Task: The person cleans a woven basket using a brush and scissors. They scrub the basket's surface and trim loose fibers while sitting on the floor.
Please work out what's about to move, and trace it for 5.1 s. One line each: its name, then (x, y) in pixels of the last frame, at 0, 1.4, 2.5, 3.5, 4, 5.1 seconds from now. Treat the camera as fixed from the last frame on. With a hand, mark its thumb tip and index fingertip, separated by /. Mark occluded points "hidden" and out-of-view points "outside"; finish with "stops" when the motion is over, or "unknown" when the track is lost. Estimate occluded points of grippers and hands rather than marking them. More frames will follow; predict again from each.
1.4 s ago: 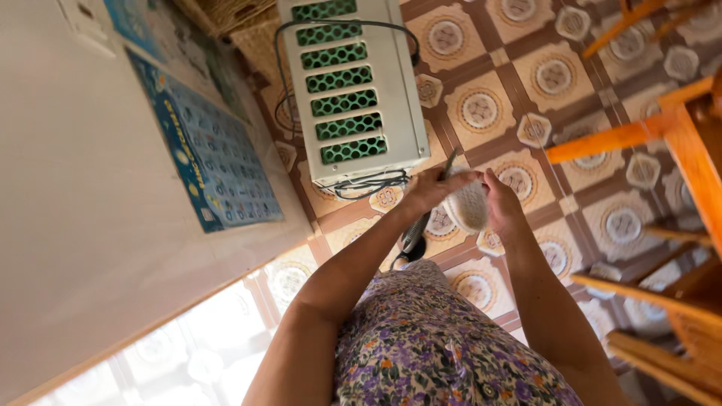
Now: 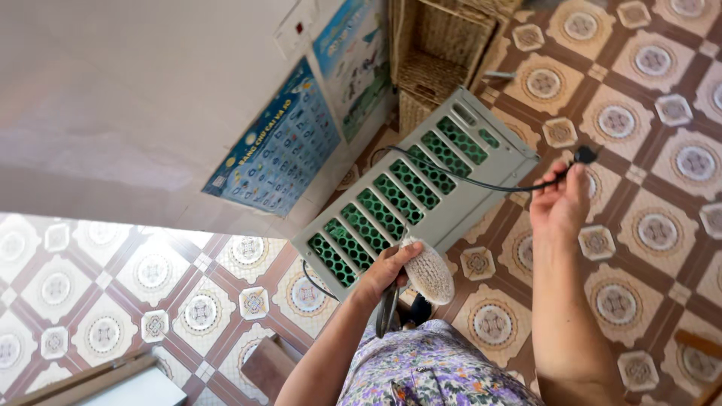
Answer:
white oval scrub brush: (429, 274) (429, 187) (335, 289) (349, 207) (375, 173) (433, 218)
dark metal scissors: (389, 302) (423, 230) (352, 325) (344, 246) (362, 210) (453, 258)
grey air cooler with green grille: (412, 197) (412, 197) (410, 220) (433, 198) (462, 182) (456, 156)
black power cord with plug: (582, 157) outside (370, 47) stops
left hand: (416, 244)/(421, 258) (403, 175)/(412, 186) (307, 281)/(319, 291) (328, 187)/(331, 205) (361, 152)/(356, 173) (413, 213)/(407, 220)
right hand: (582, 165)/(572, 167) outside (503, 113)/(494, 115) (556, 152)/(549, 150) (587, 163)/(577, 162) (579, 115)/(555, 120)

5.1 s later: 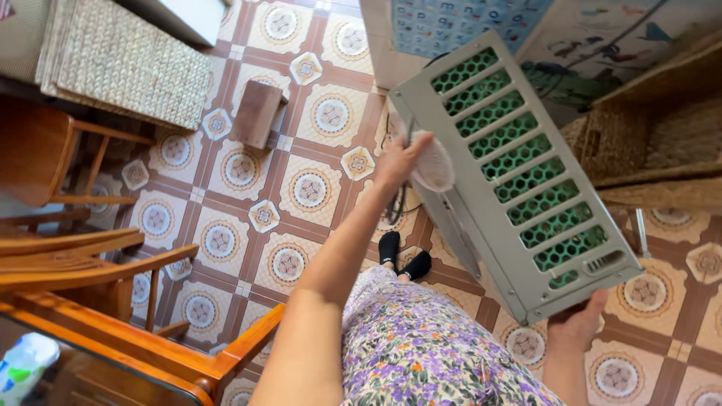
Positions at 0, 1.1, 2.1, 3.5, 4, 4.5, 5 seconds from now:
white oval scrub brush: (432, 164) (449, 160) (505, 229) (679, 348) outside (711, 403) (644, 363)
dark metal scissors: (397, 196) (406, 180) (471, 255) (602, 345) outside outside (622, 386)
grey air cooler with green grille: (513, 180) (504, 197) (523, 189) stops
nested woven baskets: (660, 130) (660, 130) outside outside outside (668, 369) (607, 323)
left hand: (431, 136)/(423, 141) (450, 132)/(439, 140) (499, 199)/(496, 212) (702, 308)/(679, 329) outside (707, 366)/(697, 393) (628, 334)/(631, 355)
right hand: (606, 289)/(591, 271) (547, 334)/(530, 321) (713, 116)/outside outside outside outside (619, 202)/(607, 204)

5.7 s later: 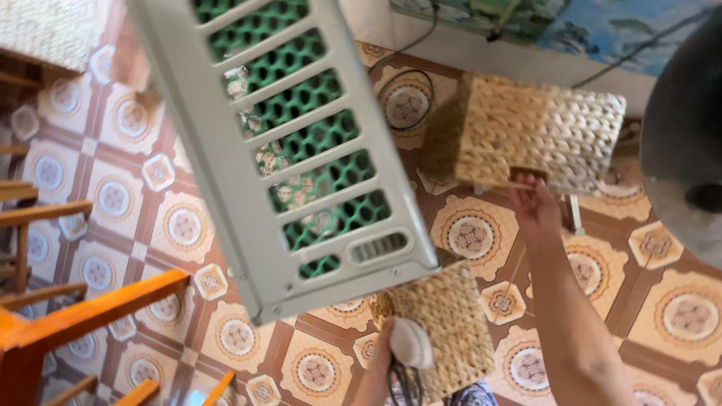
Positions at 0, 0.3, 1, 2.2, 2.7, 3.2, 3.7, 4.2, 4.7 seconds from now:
white oval scrub brush: (411, 343) (341, 364) outside outside outside outside outside outside outside
dark metal scissors: (403, 381) outside outside outside outside outside outside outside outside
nested woven baskets: (434, 333) (333, 395) outside outside outside outside outside outside outside
nested woven baskets: (532, 135) (522, 225) (379, 373) (144, 243) outside outside outside outside outside
left hand: (388, 322)/(401, 331) (313, 350)/(340, 356) outside outside outside outside outside outside outside
right hand: (542, 179)/(539, 177) (542, 241)/(539, 238) (386, 405)/(381, 393) (120, 238)/(113, 229) outside outside outside outside outside

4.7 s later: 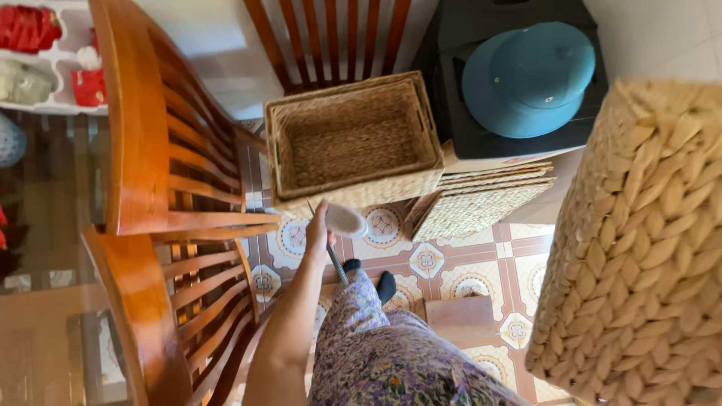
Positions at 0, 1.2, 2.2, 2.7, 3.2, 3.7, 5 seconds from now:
white oval scrub brush: (344, 221) (306, 237) (251, 204) (259, 217) (268, 183) (258, 87) (401, 228)
dark metal scissors: (334, 258) (298, 272) (274, 231) (258, 252) (263, 220) (233, 129) (375, 227)
nested woven baskets: (637, 248) (345, 94) (343, 93) (322, 108) (327, 118) (345, 78) (304, 99)
left hand: (323, 202)/(331, 217) (285, 219)/(302, 234) (216, 199)/(249, 186) (223, 204)/(246, 195) (234, 161)/(249, 161) (237, 54)/(244, 69) (410, 205)/(405, 206)
right hand: (651, 282)/(672, 301) (340, 210)/(341, 188) (383, 143)/(400, 123) (410, 99)/(433, 85) (420, 60)/(419, 51) (454, 102)/(456, 93) (479, 229)/(471, 223)

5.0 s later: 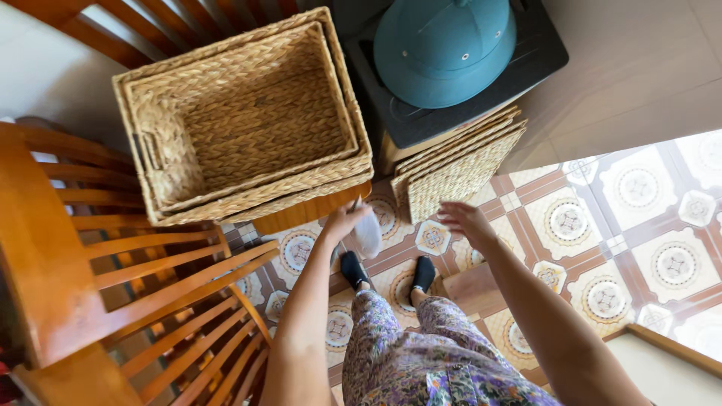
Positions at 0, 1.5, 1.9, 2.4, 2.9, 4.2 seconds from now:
white oval scrub brush: (368, 231) (448, 256) (436, 276) (486, 279) (548, 304) outside
dark metal scissors: (341, 239) (426, 289) (416, 310) (463, 301) (525, 313) outside
left hand: (368, 206)/(367, 206) (434, 235)/(436, 247) (423, 255)/(427, 267) (483, 255)/(481, 268) (558, 283)/(548, 291) outside
right hand: (449, 206)/(441, 200) (495, 254)/(490, 249) (499, 266)/(494, 260) (514, 267)/(511, 262) (548, 313)/(546, 308) outside

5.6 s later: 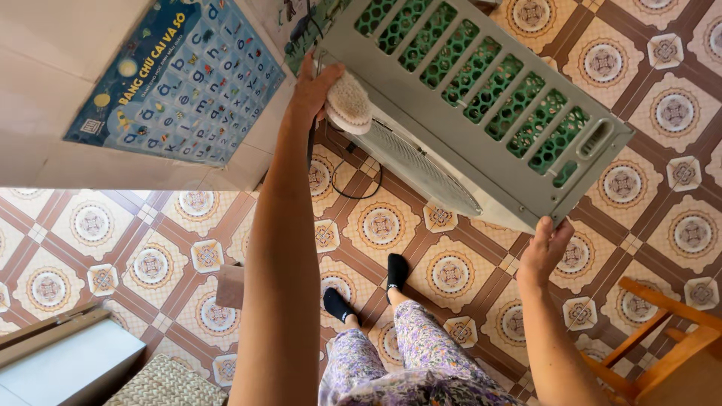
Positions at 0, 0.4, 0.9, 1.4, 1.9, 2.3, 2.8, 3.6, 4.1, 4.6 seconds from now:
white oval scrub brush: (347, 101) (353, 119) (349, 143) (315, 286) (262, 386) outside outside outside outside outside
dark metal scissors: (311, 135) (318, 154) (324, 188) (314, 333) outside outside outside outside outside outside
grey air cooler with green grille: (468, 113) (475, 103) (479, 104) (466, 89) (466, 89) (466, 89) (466, 89) hidden hidden hidden
left hand: (340, 72)/(309, 57) (343, 84)/(316, 68) (328, 119)/(309, 103) (290, 277)/(305, 287) (237, 396)/(253, 388) outside outside outside outside outside
right hand: (548, 221)/(554, 216) (569, 210)/(573, 203) (623, 196)/(635, 187) (370, 222)/(363, 215) (273, 337)/(279, 333) (230, 404)/(250, 401) outside (230, 322)/(231, 321) (237, 312)/(234, 309) (230, 340)/(224, 333)

